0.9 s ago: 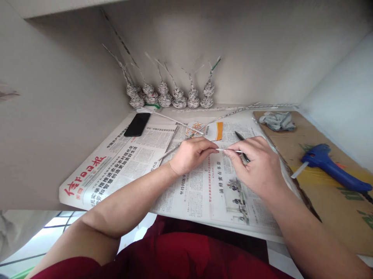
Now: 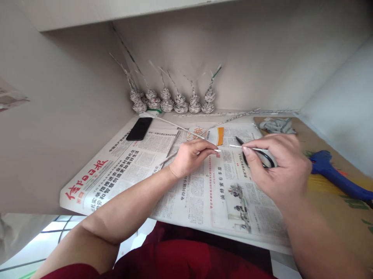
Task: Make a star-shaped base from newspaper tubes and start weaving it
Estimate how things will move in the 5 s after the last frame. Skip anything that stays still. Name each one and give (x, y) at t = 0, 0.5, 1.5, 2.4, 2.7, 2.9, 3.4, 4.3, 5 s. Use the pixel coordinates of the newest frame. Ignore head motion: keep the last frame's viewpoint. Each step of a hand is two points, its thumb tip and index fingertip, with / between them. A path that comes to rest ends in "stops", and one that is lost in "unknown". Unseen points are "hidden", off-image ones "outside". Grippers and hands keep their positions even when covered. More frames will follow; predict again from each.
blue hot glue gun: (332, 172) (332, 172) (332, 172) (341, 169) (324, 177) (303, 187) (291, 188) (287, 192) (293, 194)
long newspaper tube: (184, 129) (182, 131) (175, 129) (171, 131) stops
short newspaper tube: (245, 147) (232, 158) (249, 150) hidden hidden hidden hidden hidden hidden
right hand: (248, 149)/(244, 148) (227, 157)/(225, 158) (243, 149)/(247, 153) (331, 177)/(332, 170) unknown

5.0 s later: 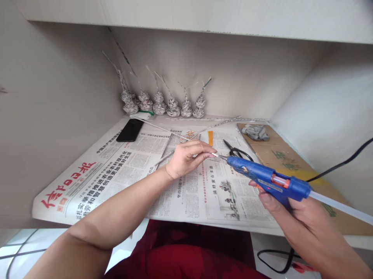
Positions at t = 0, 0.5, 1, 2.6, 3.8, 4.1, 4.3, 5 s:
blue hot glue gun: (270, 179) (268, 179) (268, 181) (287, 175) (289, 165) stops
short newspaper tube: hidden hidden hidden hidden (223, 162) (243, 161) (244, 161) (234, 161)
right hand: (259, 197)/(252, 177) (257, 197)/(250, 180) (260, 198)/(252, 181) (292, 182)/(289, 175) (221, 161)/(220, 162) (245, 163)/(241, 159) (246, 165)/(242, 160) (241, 168)/(234, 161)

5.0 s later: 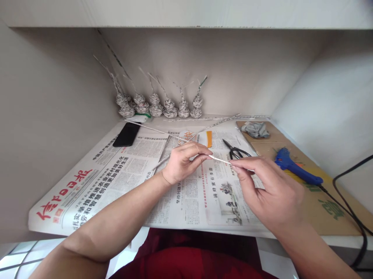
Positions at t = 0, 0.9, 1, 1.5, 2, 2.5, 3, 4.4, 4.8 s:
long newspaper tube: (170, 134) (170, 136) (169, 136) (169, 137) (169, 137) (170, 137) (169, 137) (170, 142) (175, 145)
short newspaper tube: (232, 164) (227, 165) (227, 166) (226, 166) (226, 167) (225, 166) (226, 167) (232, 176) (230, 178)
left hand: (210, 158)/(212, 155) (209, 159)/(214, 157) (209, 159)/(215, 158) (210, 161)/(215, 159) (211, 162)/(216, 160) (211, 161)/(214, 160) (210, 159)/(213, 161) (216, 166)/(220, 166) (216, 166)/(220, 165)
right hand: (240, 171)/(233, 165) (232, 170)/(229, 169) (231, 169)/(228, 168) (229, 168)/(227, 168) (228, 169)/(225, 169) (226, 168)/(223, 169) (224, 171)/(226, 159) (235, 179)/(236, 179) (234, 181)/(234, 179)

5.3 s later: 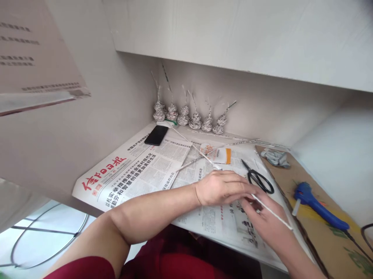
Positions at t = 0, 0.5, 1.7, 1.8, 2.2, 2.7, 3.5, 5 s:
long newspaper tube: (211, 163) (262, 180) (228, 127) (227, 125) (215, 141) hidden hidden hidden
short newspaper tube: (273, 212) (327, 207) (263, 128) (261, 126) hidden hidden hidden hidden
printed newspaper tube: (213, 150) (213, 150) (213, 150) (213, 150) (213, 150) (225, 134) hidden hidden
bundle of newspaper tubes: hidden hidden hidden hidden hidden (238, 139) (228, 140) (234, 140)
left hand: (248, 195)/(253, 193) (257, 206)/(263, 181) (221, 174)/(216, 174) (220, 175)/(216, 175) (222, 178)/(218, 176) (222, 179)/(218, 177) (220, 177)/(218, 178) (222, 180)/(221, 176)
right hand: (243, 197)/(239, 186) (242, 172)/(238, 168) unknown

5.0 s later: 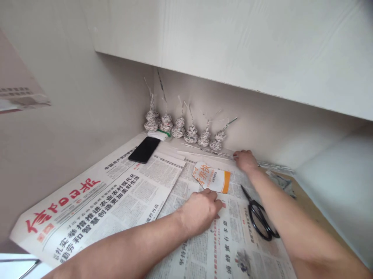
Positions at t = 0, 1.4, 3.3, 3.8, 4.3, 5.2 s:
bundle of newspaper tubes: (233, 158) (225, 158) (231, 208) (217, 194) (224, 204) (212, 187)
left hand: (218, 216)/(217, 209) (223, 201)/(224, 193) (208, 166)/(206, 169) (216, 170)/(210, 173) (215, 170)/(210, 172) (205, 163)/(200, 167)
right hand: (233, 158)/(235, 155) (232, 163)/(220, 154) (289, 267)/(284, 256) unknown

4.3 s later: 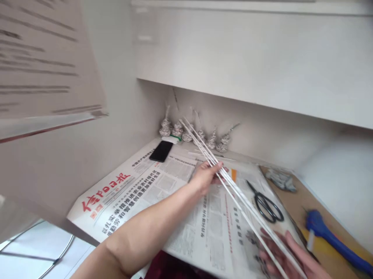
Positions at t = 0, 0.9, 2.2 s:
bundle of newspaper tubes: (233, 188) (223, 176) (225, 185)
left hand: (224, 162)/(220, 165) (215, 159)/(212, 162) (214, 158)/(217, 162)

